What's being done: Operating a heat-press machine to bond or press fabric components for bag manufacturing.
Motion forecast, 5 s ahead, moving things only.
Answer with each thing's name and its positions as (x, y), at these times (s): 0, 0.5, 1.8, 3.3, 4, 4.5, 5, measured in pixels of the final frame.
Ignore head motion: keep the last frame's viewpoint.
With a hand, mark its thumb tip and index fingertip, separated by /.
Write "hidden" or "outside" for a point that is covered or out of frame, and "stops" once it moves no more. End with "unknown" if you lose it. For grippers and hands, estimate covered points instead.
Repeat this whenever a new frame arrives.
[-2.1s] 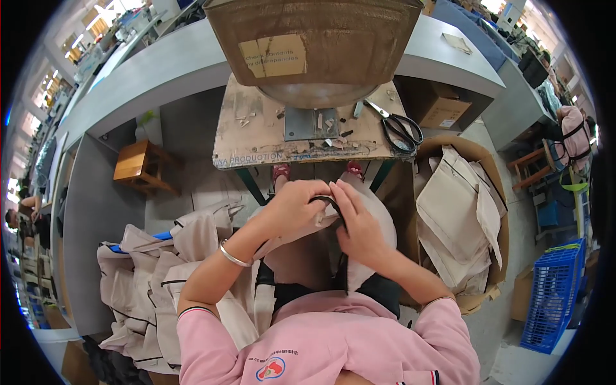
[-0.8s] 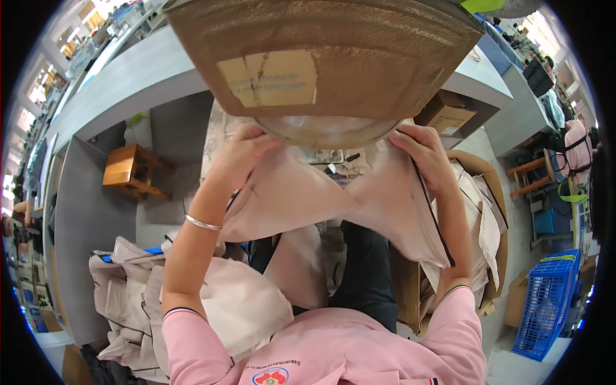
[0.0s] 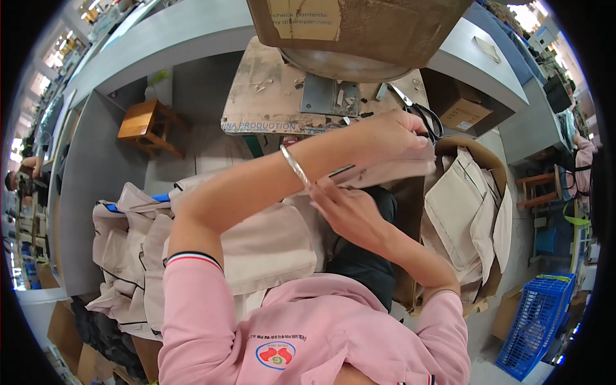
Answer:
beige fabric panel with black trim: (380, 171) (436, 158) (434, 145) (484, 191) (484, 191) hidden hidden
beige fabric panel with black trim: (269, 245) (317, 222) (305, 157) (399, 153) (399, 152) (419, 148) (483, 181)
beige fabric panel with black trim: hidden hidden hidden (305, 127) (307, 86) (301, 81) (308, 151)
left hand: (421, 143)/(420, 142) (324, 178)/(320, 166) (313, 105)/(311, 106) (325, 123)/(326, 125) (330, 104)/(330, 79) (317, 95)/(315, 84) (373, 144)/(352, 138)
right hand: (334, 205)/(323, 192) (364, 138)/(367, 132) (437, 99)/(442, 100) (396, 112)/(400, 104) (396, 95)/(393, 82) (427, 94)/(430, 88) (447, 168)/(447, 154)

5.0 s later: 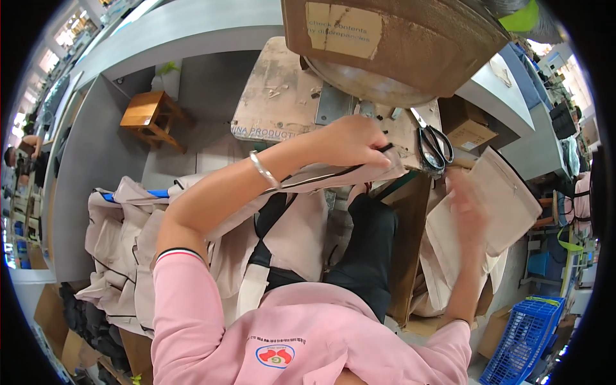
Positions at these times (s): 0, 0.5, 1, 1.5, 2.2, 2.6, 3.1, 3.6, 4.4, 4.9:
beige fabric panel with black trim: (332, 175) (371, 218) (409, 171) (410, 158) (483, 187) (467, 250) stops
beige fabric panel with black trim: hidden (244, 213) (329, 197) (347, 167) (316, 185) (337, 228) (400, 230) (373, 286) (388, 262) (418, 203)
beige fabric panel with black trim: hidden hidden hidden hidden hidden (232, 255) (289, 248) (308, 275) (304, 301) (308, 227)
left hand: (386, 165)/(366, 156) (334, 212)/(350, 182) (344, 136)/(346, 138) (343, 105)/(348, 103) (338, 140)/(336, 139) (387, 172)/(383, 161) (326, 203)/(330, 190) (360, 231)/(366, 223) (382, 266)/(381, 256) (351, 166)/(352, 160)
right hand: (454, 193)/(455, 179) (386, 198)/(390, 189) (424, 140)/(430, 133) (420, 119)/(422, 116) (512, 151)/(517, 151) (356, 214)/(348, 198) (390, 190)/(394, 185) (365, 256)/(358, 246) (395, 274)/(396, 260) (407, 176)/(399, 163)

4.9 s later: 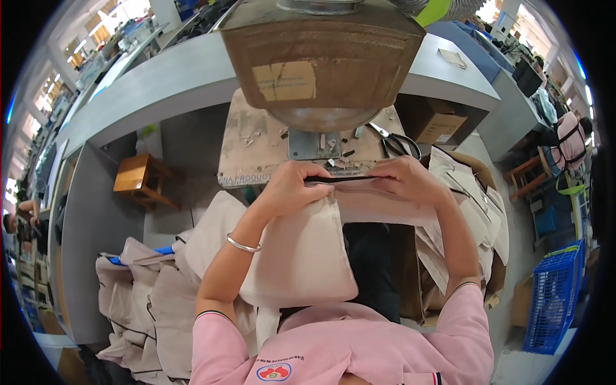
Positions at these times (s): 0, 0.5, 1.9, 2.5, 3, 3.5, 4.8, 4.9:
beige fabric panel with black trim: (383, 204) (377, 179) (466, 222) (466, 222) (466, 222) (466, 222) hidden hidden
beige fabric panel with black trim: (300, 250) (296, 219) (358, 249) (365, 251) (385, 248) (380, 213) (455, 204) (456, 221)
beige fabric panel with black trim: (214, 231) (214, 231) (214, 231) (255, 258) (260, 310) (289, 249) (275, 271) (285, 288)
left hand: (327, 190)/(327, 185) (316, 148)/(318, 145) (385, 200)/(378, 191) (305, 233)/(301, 231) (291, 282)/(290, 271) (314, 189)/(312, 185) (288, 218)/(288, 217) (285, 231)/(287, 230)
right hand: (380, 186)/(370, 176) (359, 147)/(352, 143) (408, 240)/(401, 229) (339, 245)/(343, 242) (348, 238)/(346, 235) (376, 172)/(375, 164) (466, 158)/(467, 153) (476, 186)/(491, 172)

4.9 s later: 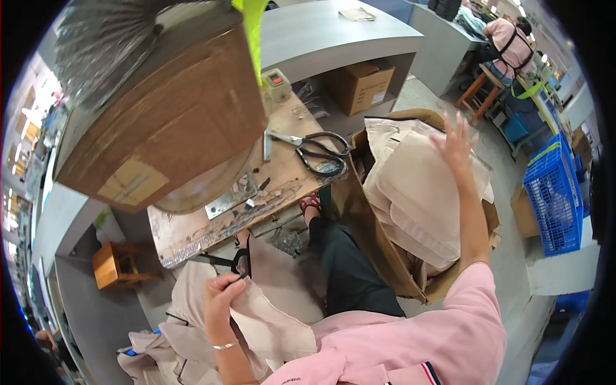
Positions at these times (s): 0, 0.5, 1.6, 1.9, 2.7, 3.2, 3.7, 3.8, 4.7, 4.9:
beige fabric panel with black trim: (274, 327) (286, 317) (287, 313) (286, 312) (298, 319) (309, 330) (349, 303) (358, 286) (307, 289) (291, 243)
beige fabric panel with black trim: hidden hidden hidden hidden hidden (210, 306) (210, 306) (228, 307) (259, 309) (235, 264)
left hand: (244, 283)/(245, 281) (278, 281)/(279, 279) (283, 281)/(283, 278) (283, 282)/(283, 280) (309, 283)/(306, 281) (335, 272)/(331, 265) (273, 299)/(264, 283) (280, 294)/(274, 281) (275, 266)/(269, 255) (247, 229)/(243, 218)
right hand: (429, 140)/(441, 119) (352, 194)/(353, 178) (456, 187)/(452, 184) (445, 189)/(450, 189) (409, 261)/(433, 232) (348, 285)/(337, 266) (385, 248)/(378, 239) (391, 229)/(384, 212) (286, 242)/(286, 234) (267, 207)/(264, 193)

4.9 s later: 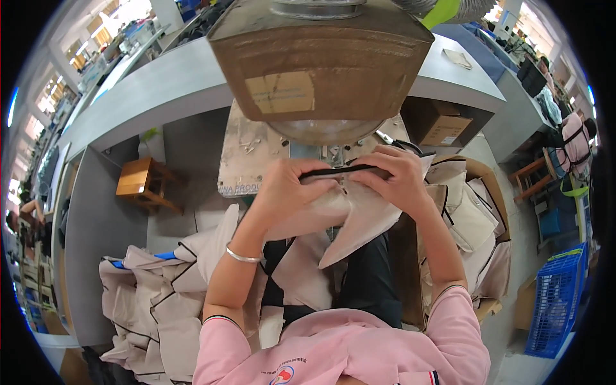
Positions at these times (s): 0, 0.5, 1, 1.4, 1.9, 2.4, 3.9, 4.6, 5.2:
black-handled scissors: (398, 145) (398, 145) (398, 145) (398, 145) (398, 145) (398, 145) (367, 205) (405, 153) (393, 146)
beige fabric panel with black trim: (371, 212) (372, 196) (371, 197) (367, 194) (443, 209) (465, 251) hidden hidden hidden
beige fabric panel with black trim: (303, 214) (295, 193) (294, 191) (293, 190) (320, 205) (347, 212) (348, 237) (335, 230) (342, 277)
left hand: (330, 188)/(329, 179) (313, 161)/(313, 148) (311, 155)/(311, 141) (307, 151)/(308, 138) (317, 181)/(319, 179) (335, 187)/(338, 184) (327, 196)/(330, 195) (335, 193)/(342, 194) (405, 260)/(406, 252)
right hand: (357, 177)/(360, 164) (338, 153)/(338, 146) (340, 145)/(339, 132) (344, 142)/(344, 130) (468, 174)/(469, 172) (460, 185)/(466, 170) (373, 224)/(379, 205) (403, 157)/(413, 151) (324, 263)/(318, 244)

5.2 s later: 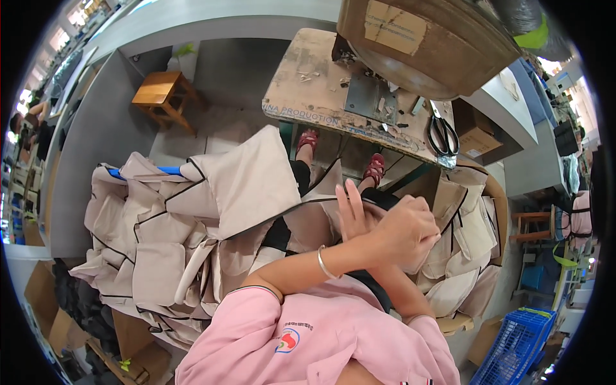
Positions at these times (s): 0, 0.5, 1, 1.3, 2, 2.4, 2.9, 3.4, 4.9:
beige fabric panel with black trim: (380, 226) (430, 234) (442, 146) (437, 142) (460, 147) (491, 235) (475, 240) hidden hidden
beige fabric panel with black trim: (250, 181) (300, 193) (347, 144) (348, 134) (353, 141) (367, 151) (410, 181) (441, 233) (458, 276)
beige fabric panel with black trim: hidden hidden hidden hidden hidden (257, 203) (257, 203) (307, 222) (339, 256)
left hand: (430, 233)/(433, 227) (334, 227)/(347, 208) (373, 119)/(374, 125) (373, 101)/(375, 103) (360, 89)/(361, 90) (398, 133)/(394, 126) (397, 183)/(398, 160) (373, 248)/(380, 240) (383, 235)/(378, 224)
right hand: (345, 215)/(346, 193) (388, 211)/(393, 207) (429, 130)/(434, 129) (425, 116)/(429, 114) (464, 130)/(470, 134) (515, 185)/(520, 180) (342, 203)/(336, 193) (435, 245)/(437, 235) (417, 252)/(422, 239)

